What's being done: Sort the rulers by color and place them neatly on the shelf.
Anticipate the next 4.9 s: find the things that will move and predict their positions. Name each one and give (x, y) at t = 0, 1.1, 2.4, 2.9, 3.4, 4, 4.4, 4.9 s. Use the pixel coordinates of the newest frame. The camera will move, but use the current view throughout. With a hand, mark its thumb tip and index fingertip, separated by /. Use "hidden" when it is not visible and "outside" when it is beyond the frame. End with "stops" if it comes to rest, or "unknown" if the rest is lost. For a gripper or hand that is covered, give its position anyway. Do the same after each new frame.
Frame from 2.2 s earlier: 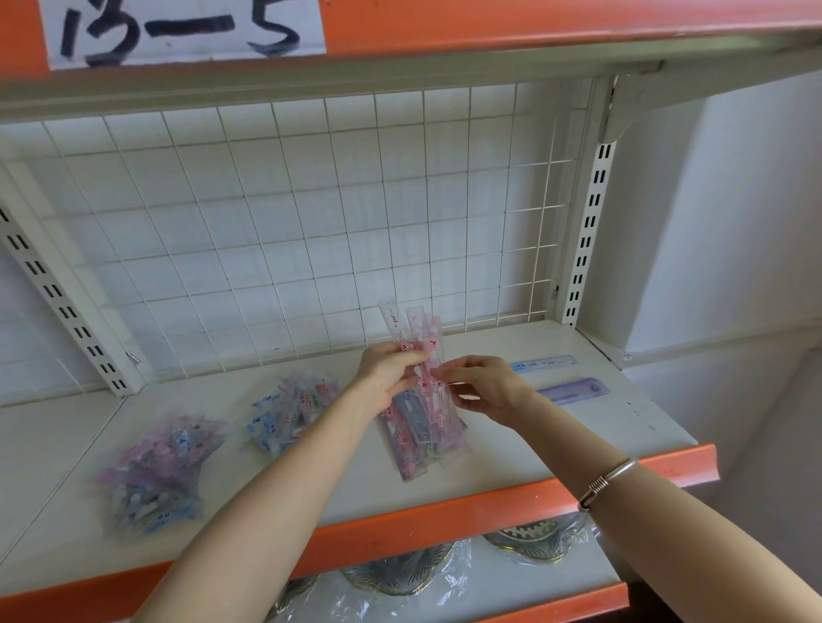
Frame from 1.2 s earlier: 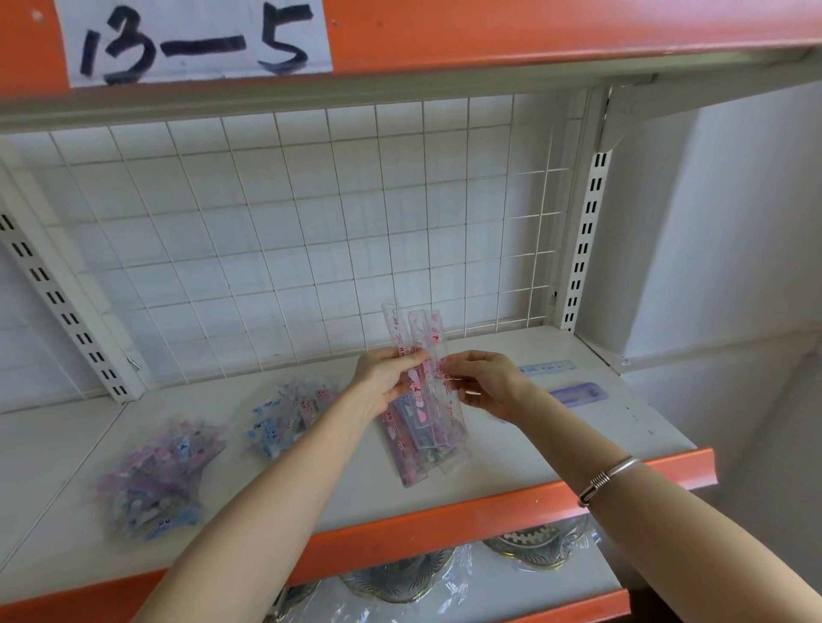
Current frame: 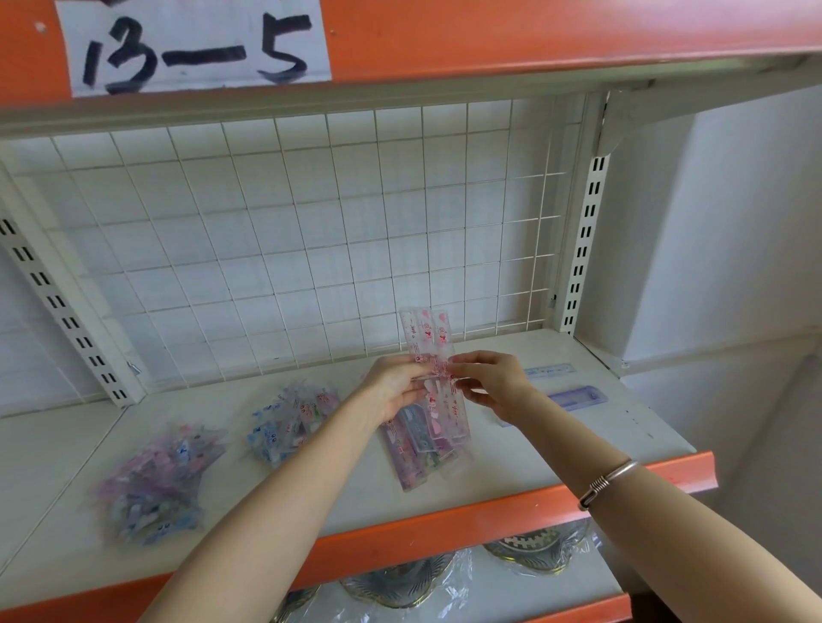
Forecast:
pink patterned rulers: (437, 372) (441, 372) (442, 372) (441, 371) (443, 368) (466, 355) (469, 359) (484, 355)
left hand: (436, 370)/(437, 363) (440, 372)/(437, 363) (447, 371)/(445, 363) (443, 363)/(440, 360) (441, 365)/(437, 363) (430, 370)/(431, 366) (436, 362)/(445, 360) (407, 342)/(375, 334)
right hand: (447, 372)/(450, 366) (461, 361)/(463, 358) (449, 368)/(447, 364) (446, 370)/(444, 356) (446, 369)/(443, 352) (463, 357)/(459, 337) (464, 356)/(459, 339) (479, 351)/(481, 335)

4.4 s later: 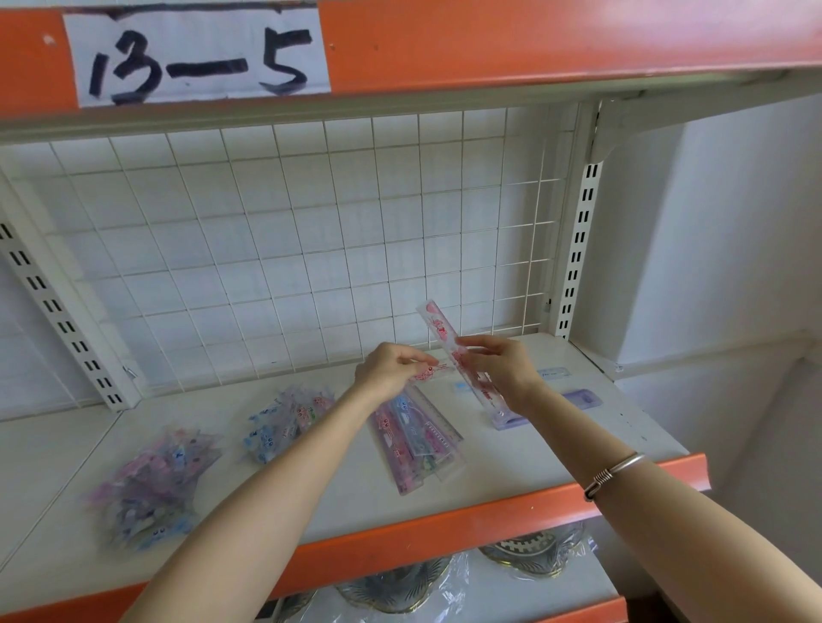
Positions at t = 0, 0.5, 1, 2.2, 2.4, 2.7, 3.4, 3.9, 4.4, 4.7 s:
pink patterned rulers: (465, 362) (480, 359) (476, 367) (449, 372) (449, 372) (448, 370) (483, 343) (495, 347) (484, 361) (482, 362)
left hand: (432, 366)/(441, 364) (403, 346)/(372, 338) (392, 338)/(387, 336) (437, 345)/(435, 341) (437, 342)/(422, 323) (439, 335)/(421, 304) (436, 329)/(423, 308) (443, 356)/(438, 332) (431, 361)/(431, 346) (434, 359)/(432, 348)
right hand: (460, 359)/(455, 343) (475, 355)/(477, 338) (471, 370)/(468, 353) (446, 368)/(440, 354) (445, 379)/(438, 361) (447, 379)/(437, 366) (480, 354)/(477, 338) (518, 349)/(494, 342) (490, 353)/(478, 353) (488, 354)/(479, 349)

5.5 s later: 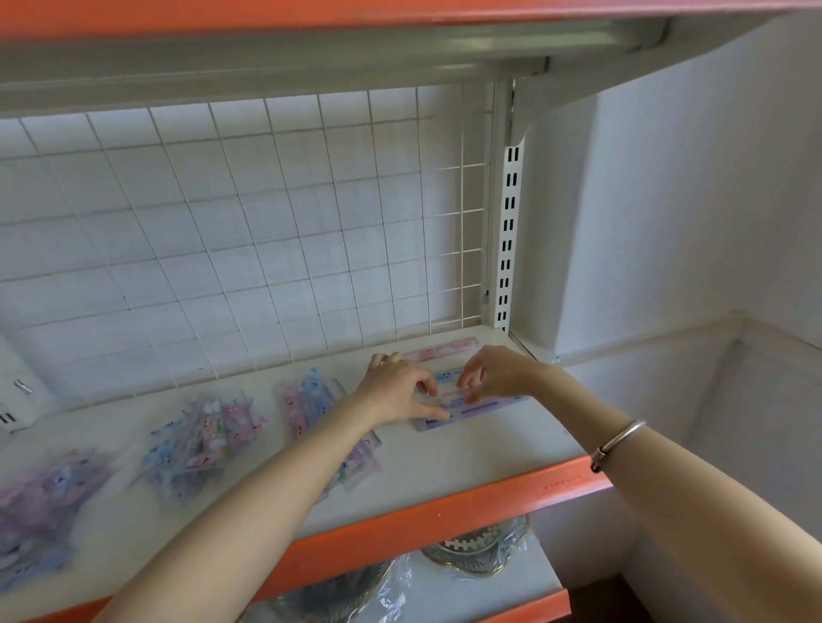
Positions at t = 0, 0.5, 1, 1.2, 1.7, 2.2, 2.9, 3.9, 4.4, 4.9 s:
blue patterned ruler: (322, 402) (322, 402) (322, 402) (322, 402) (322, 402) (322, 402) (302, 413) (333, 399) (339, 390) (344, 363)
pile of packaged rulers: (327, 424) (327, 424) (327, 424) (327, 424) (327, 424) (327, 424) (327, 424) (325, 444) (342, 435) (351, 434)
left hand: (451, 412)/(437, 391) (445, 420)/(433, 402) (433, 420)/(434, 387) (431, 425)/(431, 378) (377, 405)/(378, 384) (304, 404)/(315, 391) (312, 429)/(294, 399) (296, 444)/(320, 406) (314, 428)/(329, 407) (314, 421)/(347, 406)
right hand: (466, 400)/(458, 388) (464, 407)/(453, 395) (462, 417)/(450, 402) (451, 420)/(440, 401) (428, 429)/(420, 409) (335, 420)/(344, 409) (307, 432)/(335, 419) (358, 416)/(357, 411) (371, 407)/(365, 397) (375, 388)/(376, 375)

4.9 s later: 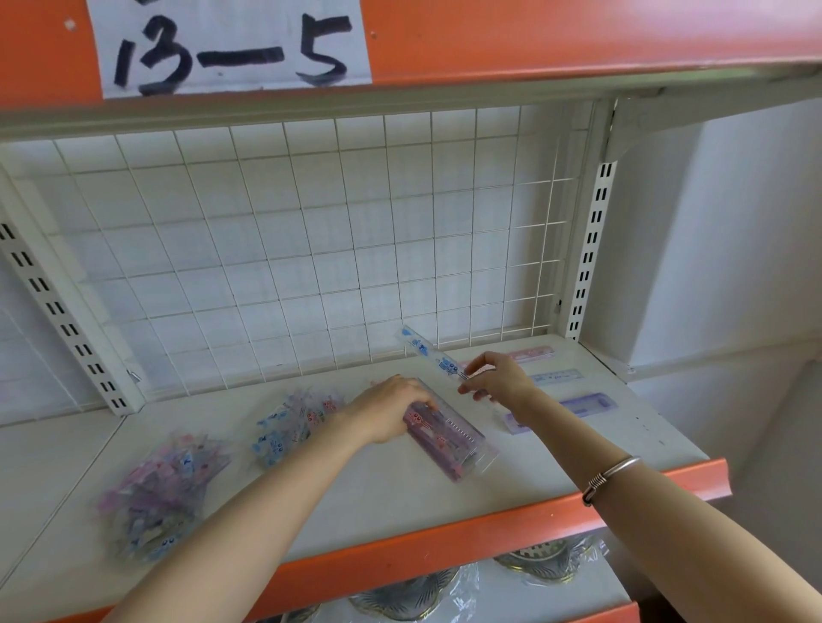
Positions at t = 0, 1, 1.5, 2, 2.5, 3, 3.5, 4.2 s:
blue patterned ruler: (447, 365) (504, 366) (519, 380) (533, 379) stops
clear ruler with pink pattern: hidden hidden hidden hidden (438, 414) (437, 394) (442, 386) (472, 345)
translucent lilac ruler: hidden hidden hidden hidden hidden (417, 436) (425, 435) (435, 359)
translucent lilac ruler: hidden hidden hidden hidden hidden hidden (429, 435) (438, 358)
left hand: (408, 419)/(437, 406) (466, 380)/(462, 359) (452, 373)/(445, 351) (423, 380)/(422, 366) (389, 383)/(394, 373) (389, 394)/(397, 384) (408, 425)/(421, 407) (403, 368)/(402, 367)
right hand: (467, 390)/(470, 378) (509, 378)/(499, 359) (524, 382)/(514, 371) (476, 381)/(474, 374) (415, 436)/(434, 422) (440, 405)/(439, 408) (446, 396)/(445, 401) (472, 358)/(464, 357)

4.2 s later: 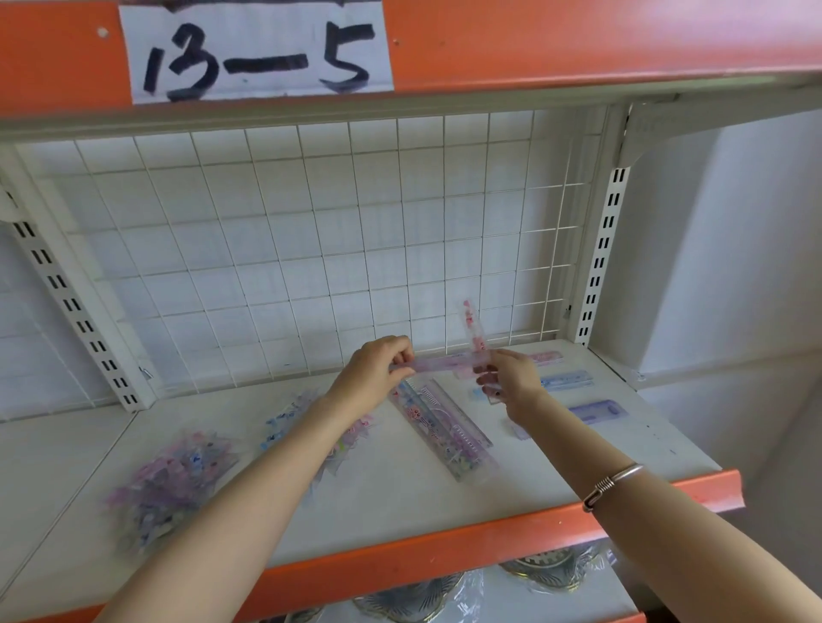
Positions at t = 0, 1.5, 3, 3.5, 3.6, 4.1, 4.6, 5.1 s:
clear ruler with pink pattern: (480, 349) (483, 352) (468, 345) (500, 359) (508, 358) (525, 366) (521, 361) (513, 357)
translucent lilac ruler: (443, 362) (429, 367) (474, 356) (483, 351) (489, 350) (495, 353) (514, 353) (510, 358)
translucent lilac ruler: (447, 361) (435, 367) (489, 341) (512, 350) (513, 351) (526, 356) (523, 351) (542, 320)
left hand: (411, 370)/(410, 369) (442, 373)/(438, 359) (490, 358)/(479, 342) (504, 362)/(499, 358) (512, 363)/(505, 357) (502, 361)/(505, 360) (521, 363)/(524, 363) (521, 365)/(512, 359)
right hand: (480, 362)/(473, 361) (498, 372)/(483, 346) (488, 339)/(485, 344) (520, 349)/(508, 337) (518, 350)/(507, 339) (536, 353)/(525, 345) (534, 348)/(526, 339) (540, 334)/(538, 328)

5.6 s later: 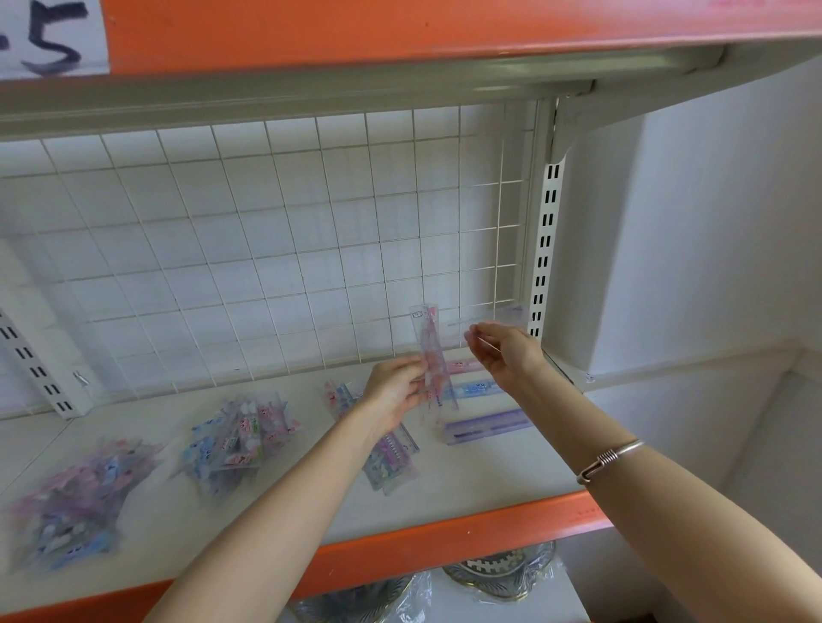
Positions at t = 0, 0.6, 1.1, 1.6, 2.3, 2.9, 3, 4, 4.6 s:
clear ruler with pink pattern: (433, 360) (412, 349) (404, 359) (410, 356) (410, 353) (421, 353) (420, 353) (399, 347) (389, 346)
translucent lilac ruler: (434, 358) (417, 348) (411, 353) (417, 352) (418, 346) (430, 352) (429, 352) (409, 345) (397, 344)
translucent lilac ruler: (496, 328) (464, 341) (454, 353) (434, 336) (427, 346) (435, 351) (434, 351) (463, 335) (448, 347)
left hand: (430, 366)/(435, 358) (414, 345)/(415, 351) (406, 349)/(407, 355) (415, 354)/(415, 350) (419, 351)/(416, 347) (424, 351)/(428, 350) (424, 351)/(428, 350) (407, 350)/(403, 347) (400, 349)/(394, 348)
right hand: (474, 329)/(477, 324) (457, 347)/(463, 341) (450, 365)/(455, 344) (441, 363)/(449, 347) (432, 376)/(447, 357) (435, 367)/(445, 358) (434, 366)/(444, 359) (455, 345)/(464, 342) (444, 362)/(457, 327)

